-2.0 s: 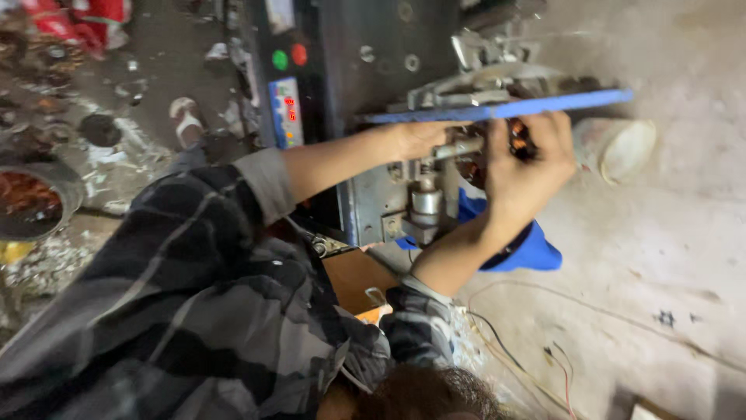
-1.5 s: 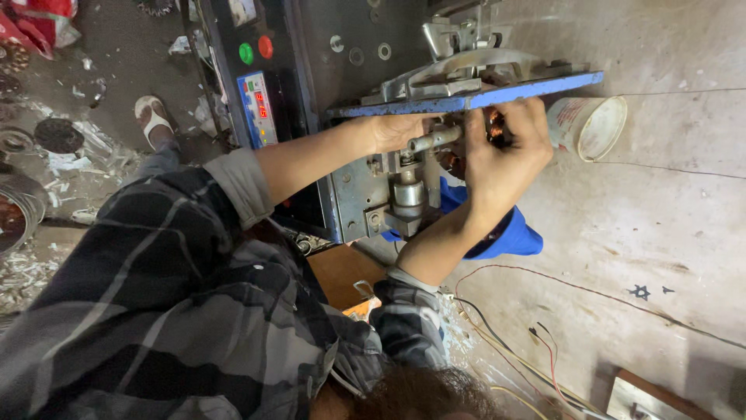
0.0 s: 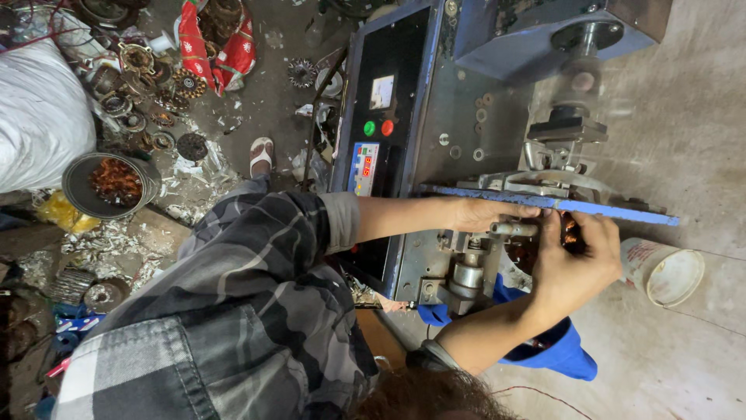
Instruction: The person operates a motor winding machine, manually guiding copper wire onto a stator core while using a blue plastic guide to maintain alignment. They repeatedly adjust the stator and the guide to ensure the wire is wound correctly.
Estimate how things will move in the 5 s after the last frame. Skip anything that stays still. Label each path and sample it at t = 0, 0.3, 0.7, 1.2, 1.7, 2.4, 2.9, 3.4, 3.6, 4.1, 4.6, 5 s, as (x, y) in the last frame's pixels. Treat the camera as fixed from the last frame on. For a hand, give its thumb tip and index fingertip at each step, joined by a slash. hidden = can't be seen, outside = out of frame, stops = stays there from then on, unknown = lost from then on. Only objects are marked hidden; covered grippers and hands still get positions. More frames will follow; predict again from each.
copper-wound stator core with shaft: (548, 232) (551, 234) (555, 229) (559, 227) (564, 235) (575, 234) (586, 237) (582, 236) (570, 236) (570, 241) (551, 249) (538, 262)
right hand: (552, 220)/(571, 209) (558, 219)/(574, 211) (559, 212)/(580, 205) (561, 210)/(584, 201) (575, 212)/(594, 197) (577, 215)/(595, 204) (587, 216)/(606, 209) (581, 217)/(600, 207) (580, 217)/(600, 207) (565, 231)/(611, 230) (550, 238)/(565, 233) (539, 259)/(555, 256)

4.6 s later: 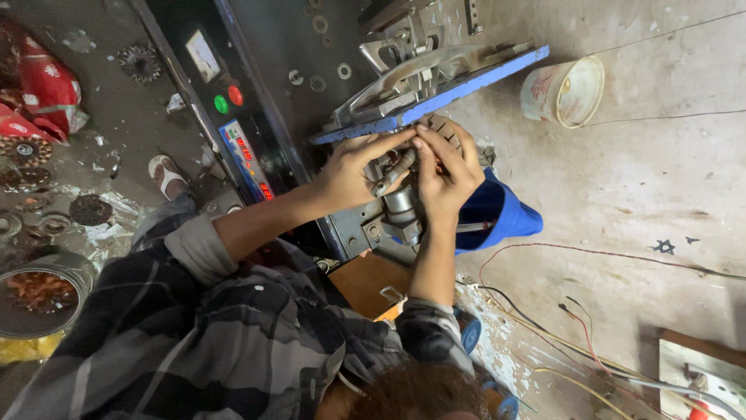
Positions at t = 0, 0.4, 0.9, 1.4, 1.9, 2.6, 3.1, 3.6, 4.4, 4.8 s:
copper-wound stator core with shaft: (424, 154) (417, 177) (428, 139) (423, 135) (432, 127) (416, 137) (416, 136) (424, 130) (433, 129) (437, 125)
left hand: (405, 171)/(411, 129) (396, 181)/(422, 134) (395, 117)/(413, 114) (398, 107)/(418, 104) (409, 100)/(423, 91) (225, 176)/(205, 142) (224, 165)/(218, 141) (364, 133)/(378, 119) (414, 108)/(420, 87) (412, 110)/(420, 94)
right hand: (419, 141)/(428, 130) (417, 172)/(427, 162) (428, 128)/(437, 113) (425, 113)/(430, 96) (431, 103)/(439, 87) (419, 109)/(427, 103) (413, 108)/(422, 98) (420, 101)/(433, 88) (420, 107)/(430, 90) (421, 108)/(432, 87)

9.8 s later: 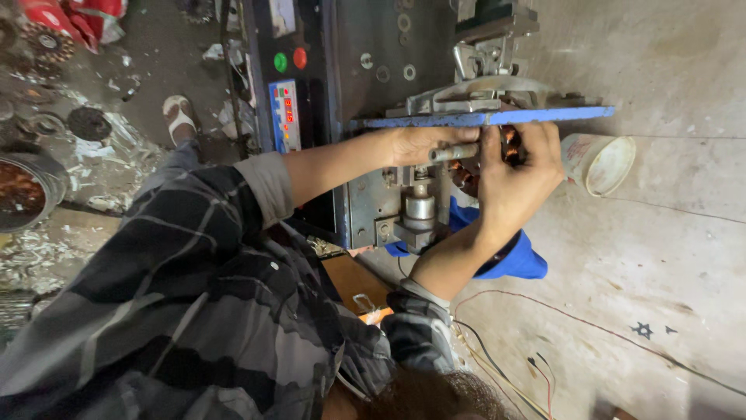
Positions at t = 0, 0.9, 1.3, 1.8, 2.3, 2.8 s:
right hand: (491, 129)/(512, 114) (504, 131)/(526, 118) (516, 136)/(537, 126) stops

